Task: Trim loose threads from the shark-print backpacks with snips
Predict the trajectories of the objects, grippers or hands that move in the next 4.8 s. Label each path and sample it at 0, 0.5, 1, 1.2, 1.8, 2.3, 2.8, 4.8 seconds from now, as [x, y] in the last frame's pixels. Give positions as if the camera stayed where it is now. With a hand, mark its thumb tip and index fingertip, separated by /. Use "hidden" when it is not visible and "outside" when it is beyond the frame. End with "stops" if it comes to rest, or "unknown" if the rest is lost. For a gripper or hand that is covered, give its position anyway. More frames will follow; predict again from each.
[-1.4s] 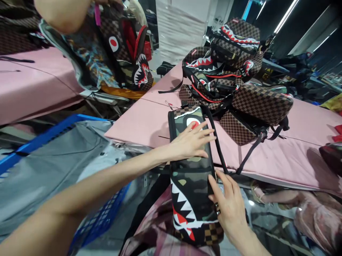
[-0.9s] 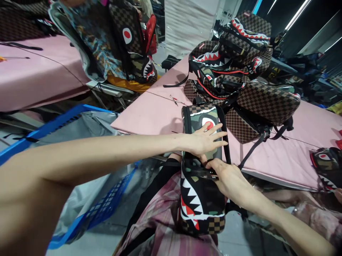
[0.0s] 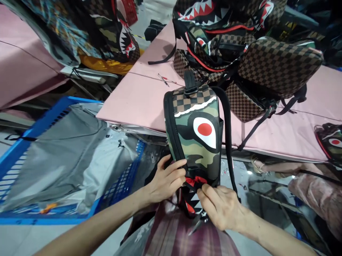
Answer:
checkered camo shark-print backpack: [195, 146] [194, 147] [199, 145] [200, 143] [185, 144] [175, 145] [175, 147] [172, 151]
small metal thread snips: [199, 223] [207, 226] [212, 225] [215, 227] [206, 209] [203, 152] [179, 148] [197, 144]
left hand: [183, 176]/[184, 183] [187, 182]/[187, 187] [182, 184]/[188, 191] [195, 191]/[202, 190] [179, 149]/[179, 148] [182, 145]/[180, 142] [163, 145]/[164, 149] unknown
right hand: [208, 201]/[198, 193] [213, 206]/[202, 196] [216, 204]/[207, 199] [217, 205]/[208, 200] [202, 193]/[196, 183] [197, 151]/[192, 150] [182, 149]/[180, 146] [191, 147]/[192, 139]

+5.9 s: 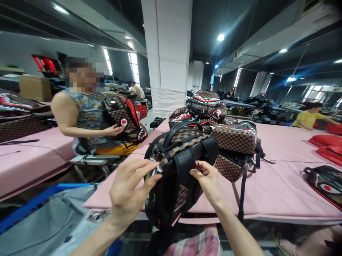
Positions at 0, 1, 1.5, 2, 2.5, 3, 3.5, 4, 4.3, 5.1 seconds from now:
checkered camo shark-print backpack: [179, 178] [191, 176] [190, 177] [190, 179] [190, 179] [184, 180] [189, 178] [189, 182] [189, 183] [197, 182]
small metal thread snips: [200, 169] [199, 152] [200, 155] [201, 157] [200, 157] [203, 160] [213, 140] [219, 166] [208, 168] [219, 176]
left hand: [163, 173]/[164, 163] [194, 144]/[192, 151] [197, 149]/[194, 156] [198, 153]/[196, 160] [196, 149]/[194, 156] [196, 159]/[197, 162] [170, 160]/[172, 147] [175, 169]/[177, 152] [179, 169]/[178, 162] [201, 173]/[200, 170]
right hand: [191, 170]/[192, 167] [205, 156]/[203, 154] [204, 157]/[202, 155] [203, 157]/[203, 158] [204, 159]/[202, 157] [208, 161]/[205, 160] [213, 146]/[215, 143] [212, 161]/[212, 159] [206, 168]/[208, 156] [224, 180]/[223, 175]

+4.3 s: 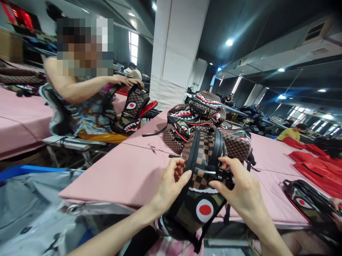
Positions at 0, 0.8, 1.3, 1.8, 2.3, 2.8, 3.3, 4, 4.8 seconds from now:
checkered camo shark-print backpack: [199, 186] [206, 186] stops
small metal thread snips: [220, 174] [230, 183] [235, 181] [227, 180] [227, 181] [225, 180] [224, 178] [221, 176] [241, 189]
left hand: [188, 170]/[186, 163] [210, 178]/[207, 174] [210, 177]/[207, 173] [210, 177]/[208, 174] [210, 177]/[208, 174] [208, 177]/[205, 173] [207, 177]/[205, 174] [205, 177]/[203, 173] [193, 162]/[190, 158]
right hand: [217, 173]/[221, 162] [235, 188]/[233, 182] [238, 188]/[236, 181] [235, 188]/[231, 183] [236, 187]/[232, 182] [234, 186]/[230, 181] [231, 184]/[229, 180] [229, 178]/[226, 177] [230, 180]/[233, 173]

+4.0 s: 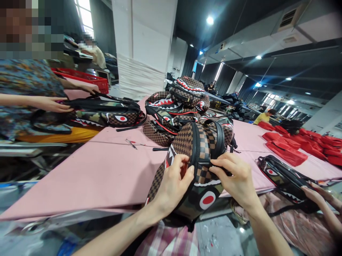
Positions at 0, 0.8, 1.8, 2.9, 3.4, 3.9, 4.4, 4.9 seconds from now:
checkered camo shark-print backpack: [190, 174] [190, 174] [181, 184] [185, 184] [185, 184] [184, 183] [188, 188] [188, 170]
small metal thread snips: [206, 164] [225, 172] [216, 143] [236, 163] [224, 140] [195, 130] [191, 132] [222, 176]
left hand: [191, 167]/[189, 163] [176, 154]/[173, 149] unknown
right hand: [214, 164]/[211, 164] [215, 166]/[218, 159] [220, 143]/[219, 146] [223, 156]/[221, 152] [209, 145]/[204, 145] [185, 133]/[194, 142] [186, 131]/[190, 141] [217, 164]/[212, 159]

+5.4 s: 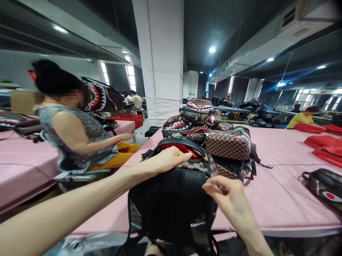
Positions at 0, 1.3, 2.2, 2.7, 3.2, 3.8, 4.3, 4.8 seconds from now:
checkered camo shark-print backpack: [172, 199] [168, 249] [174, 230] [181, 219] [181, 217] [183, 223] [180, 222] [177, 220]
small metal thread snips: [222, 188] hidden [200, 212] [212, 198] [223, 186] [225, 197] [225, 199] [222, 195]
left hand: [196, 152]/[176, 163] [164, 159]/[178, 162] [170, 197]/[178, 204] [187, 160]/[188, 156] [207, 169]/[204, 171] [199, 172]/[198, 162] [156, 180]/[156, 176] [153, 177]/[156, 179]
right hand: [202, 181]/[205, 188] [219, 172]/[216, 170] [192, 211]/[198, 220] [206, 175]/[206, 173] [220, 188]/[213, 196] [220, 197]/[213, 200] [219, 203]/[213, 205] [218, 203]/[213, 208]

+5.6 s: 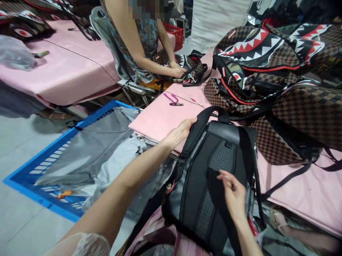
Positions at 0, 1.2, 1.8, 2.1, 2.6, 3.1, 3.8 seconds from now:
checkered camo shark-print backpack: [211, 181] [216, 180] [217, 187] stops
small metal thread snips: hidden [235, 175] [236, 194] [237, 185] [237, 180] [243, 157] [239, 157]
left hand: [196, 120]/[203, 123] [234, 152]/[225, 149] [220, 163]/[220, 163] [231, 163]/[232, 160] [232, 161]/[231, 163] [225, 157]/[228, 155] [235, 158]/[237, 160]
right hand: [225, 179]/[220, 174] [241, 167]/[241, 171] [240, 185]/[236, 186] [242, 179]/[237, 182] [242, 175]/[236, 174] [246, 161]/[246, 158] [240, 157]/[239, 157]

